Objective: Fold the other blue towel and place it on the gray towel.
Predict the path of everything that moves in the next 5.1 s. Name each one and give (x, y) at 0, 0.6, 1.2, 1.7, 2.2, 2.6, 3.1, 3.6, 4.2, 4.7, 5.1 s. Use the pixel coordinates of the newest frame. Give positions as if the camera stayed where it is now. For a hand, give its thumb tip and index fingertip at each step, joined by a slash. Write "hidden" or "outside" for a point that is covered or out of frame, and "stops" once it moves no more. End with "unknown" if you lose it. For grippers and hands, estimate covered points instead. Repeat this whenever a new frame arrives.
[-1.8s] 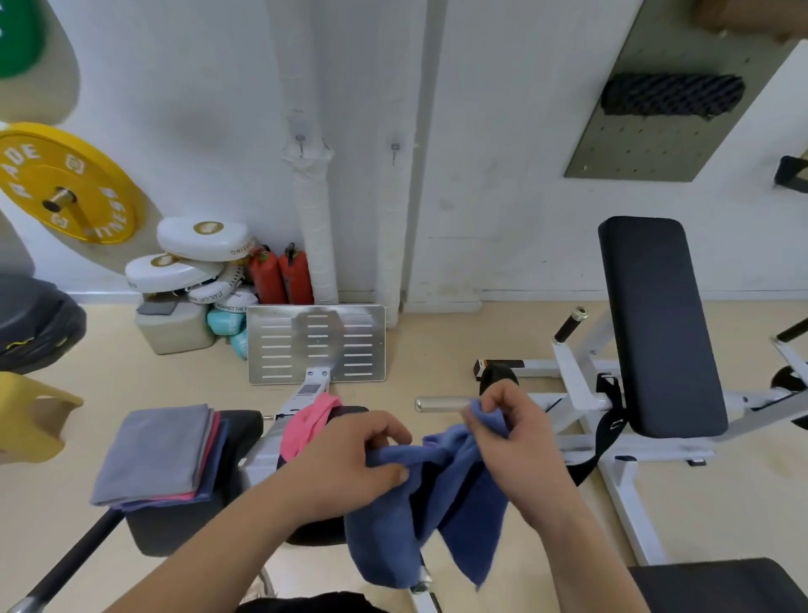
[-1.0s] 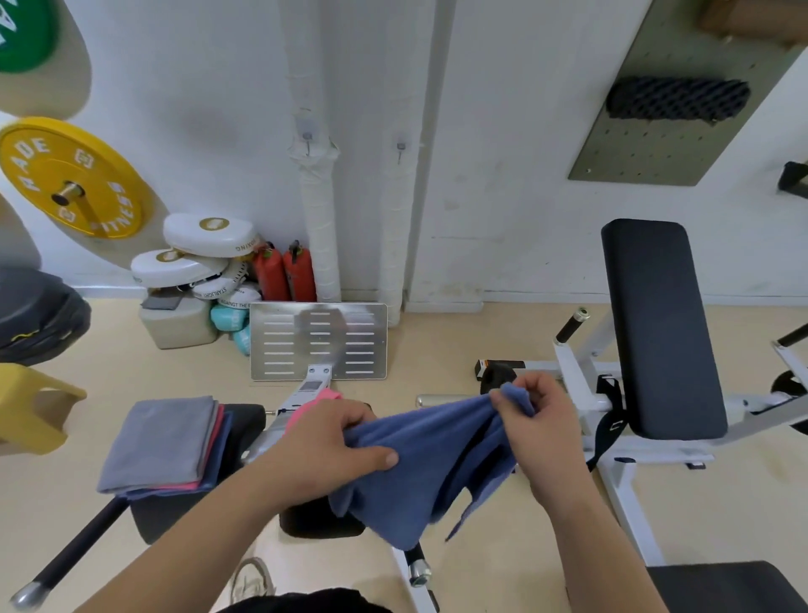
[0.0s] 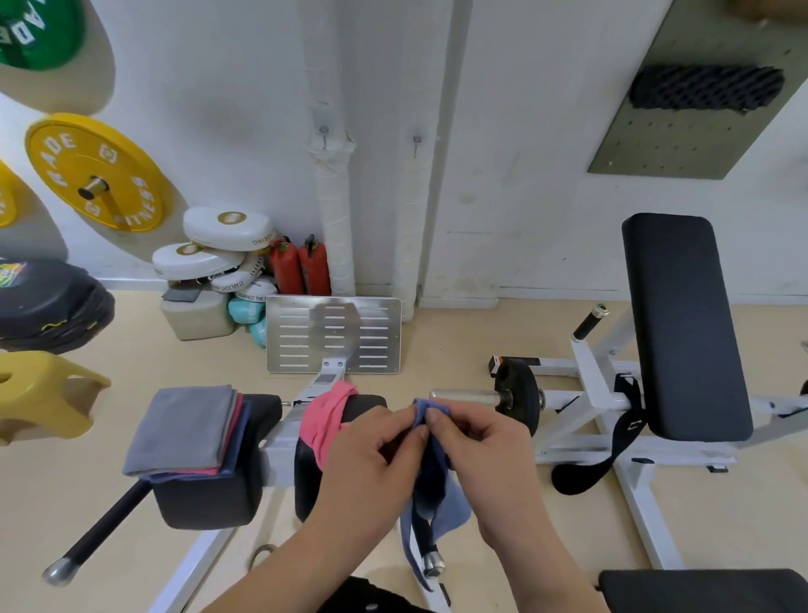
blue towel: (431, 487) (410, 492) (418, 499) (441, 460) (462, 465) (469, 458) (452, 452) (394, 408) (251, 356) (117, 370) (2, 414)
left hand: (421, 425)/(437, 425) (413, 429)/(435, 432) (416, 447)/(425, 448) (389, 458)/(400, 456) (378, 462)/(389, 463) (387, 476)/(397, 480) (364, 464)/(358, 474) (276, 388)/(287, 384) (94, 310)/(95, 307) (55, 318)/(54, 333) (12, 351)/(12, 336)
right hand: (435, 415)/(420, 405) (425, 423)/(423, 399) (426, 423)/(422, 427) (496, 373)/(495, 376) (561, 390)/(559, 395) (546, 383)/(543, 386) (552, 377)/(549, 377) (521, 328)/(520, 331) (377, 270)/(372, 274) (228, 293)/(226, 305) (27, 336)/(11, 340)

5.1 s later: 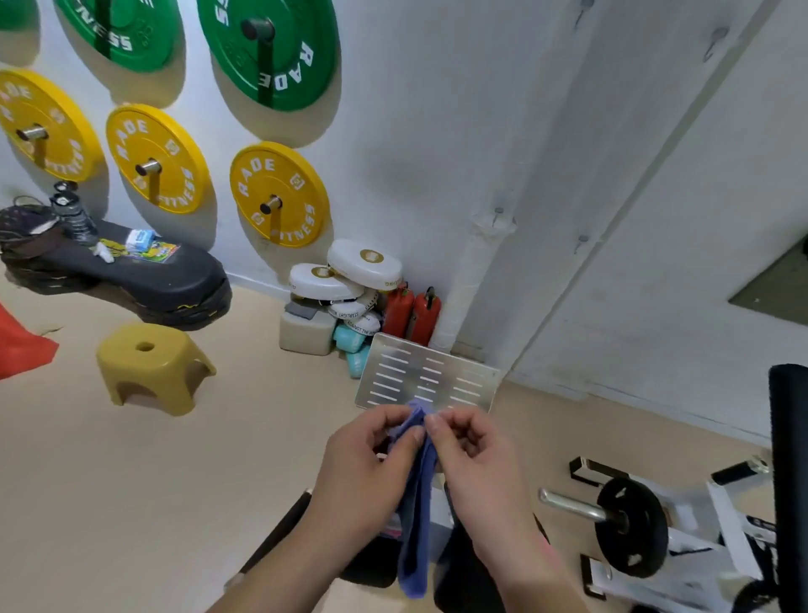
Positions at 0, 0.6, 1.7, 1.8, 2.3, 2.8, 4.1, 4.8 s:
blue towel: (418, 493) (366, 520) (501, 537) (489, 529) (455, 475) (420, 477) (389, 534) (394, 550)
left hand: (416, 429)/(429, 420) (370, 466)/(357, 474) (469, 514)/(461, 504) (446, 522)/(420, 514) (347, 433)/(338, 441) (324, 412)/(342, 417) (398, 468)/(430, 466) (409, 497)/(446, 496)
right hand: (427, 418)/(424, 422) (392, 451)/(388, 458) (524, 400)/(523, 419) (544, 395)/(540, 411) (580, 404)/(569, 414) (555, 433)/(544, 428) (409, 470)/(411, 466) (420, 508)/(422, 449)

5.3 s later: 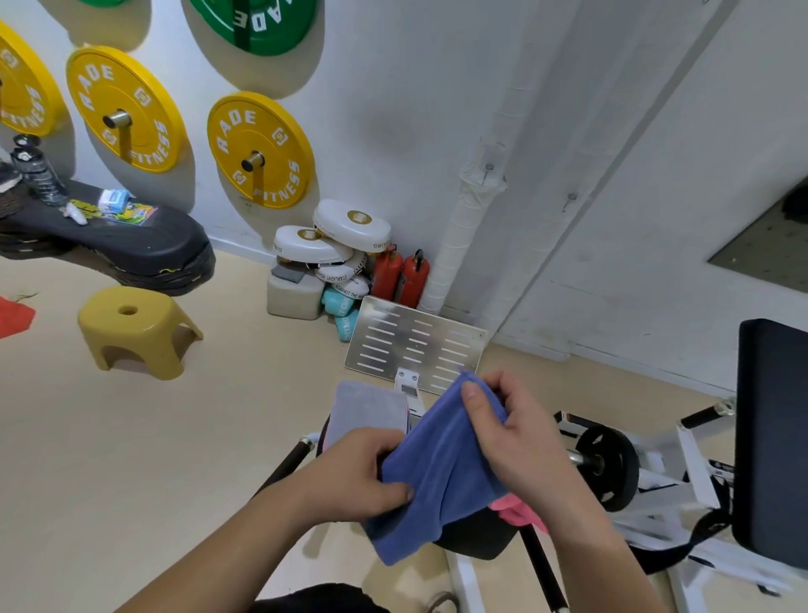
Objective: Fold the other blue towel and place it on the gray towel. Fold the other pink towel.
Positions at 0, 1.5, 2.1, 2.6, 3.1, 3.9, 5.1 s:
blue towel: (436, 468) (457, 486) (554, 448) (477, 420) (376, 406) (369, 416) (367, 420)
pink towel: (516, 511) (516, 511) (516, 511) (516, 511) (516, 511) (516, 511) (518, 374)
left hand: (410, 488)/(402, 480) (459, 435)/(449, 455) (541, 424)/(557, 414) (471, 400)/(471, 403) (357, 389)/(357, 379) (355, 431)/(355, 378) (462, 458)/(473, 447)
right hand: (467, 384)/(465, 396) (469, 438)/(467, 442) (554, 445)/(556, 427) (510, 391)/(498, 385) (402, 406)/(403, 388) (370, 438)/(388, 386) (517, 448)/(505, 447)

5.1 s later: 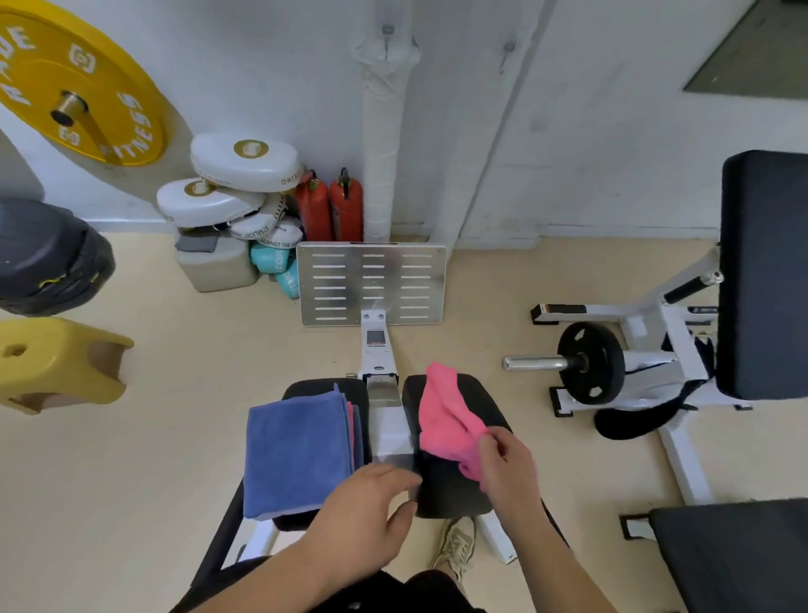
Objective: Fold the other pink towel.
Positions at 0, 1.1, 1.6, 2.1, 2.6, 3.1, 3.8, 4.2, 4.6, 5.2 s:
pink towel: (451, 423) (547, 446) (568, 450) (609, 541) (528, 486) (538, 446) (562, 526) (556, 496) (571, 554) (546, 527)
left hand: (415, 497)/(429, 470) (675, 567)/(656, 566) (798, 597)/(771, 588) outside outside (597, 552)/(606, 539) outside outside outside outside
right hand: (487, 439)/(472, 441) outside outside outside outside outside outside outside outside outside

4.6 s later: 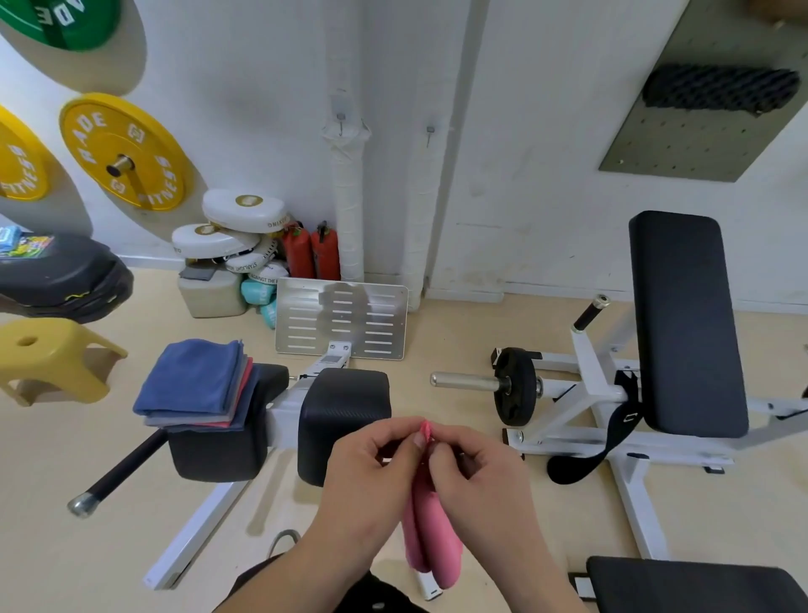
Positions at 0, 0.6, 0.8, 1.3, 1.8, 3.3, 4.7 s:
pink towel: (429, 518) (409, 493) (418, 515) (451, 458) (471, 463) (487, 431) (429, 447)
left hand: (424, 434)/(441, 426) (420, 436)/(444, 432) (423, 450)/(439, 421) (369, 460)/(386, 458) (416, 454)/(407, 448) (400, 413)/(398, 421) (370, 375)/(353, 399)
right hand: (437, 447)/(410, 439) (438, 440)/(429, 432) (434, 440)/(429, 451) (507, 380)/(498, 387) (588, 381)/(576, 388) (600, 372)/(586, 380) (515, 390)/(508, 403)

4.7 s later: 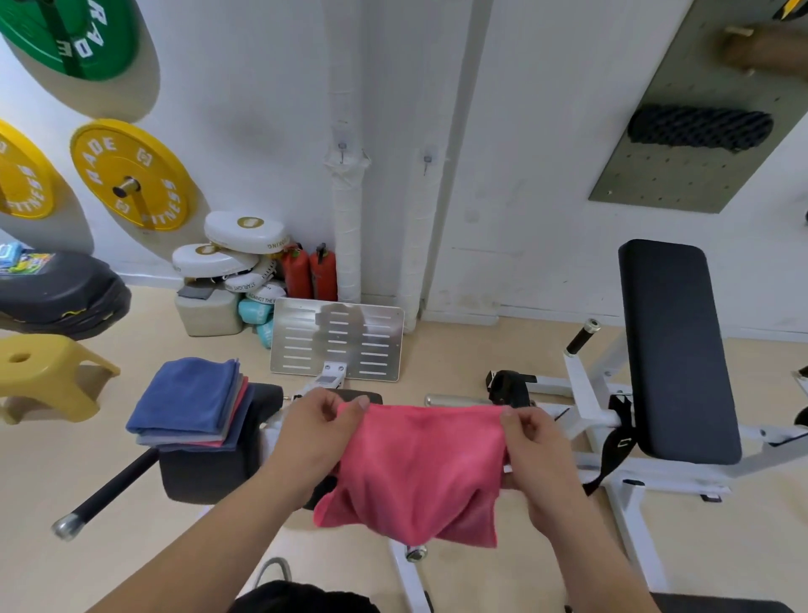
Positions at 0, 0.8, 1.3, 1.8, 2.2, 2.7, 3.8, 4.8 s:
pink towel: (420, 468) (409, 479) (401, 480) (429, 484) (454, 451) (350, 493) outside outside
left hand: (364, 396)/(347, 418) (403, 445)/(424, 435) (406, 452)/(424, 444) (409, 507)/(397, 499) (369, 460)/(367, 458) (241, 538)/(246, 510) outside outside
right hand: (505, 412)/(498, 424) (420, 447)/(406, 448) (421, 455)/(416, 406) (462, 403)/(471, 415) (548, 379)/(546, 385) (433, 408)/(433, 412) outside (18, 267)/(27, 275)

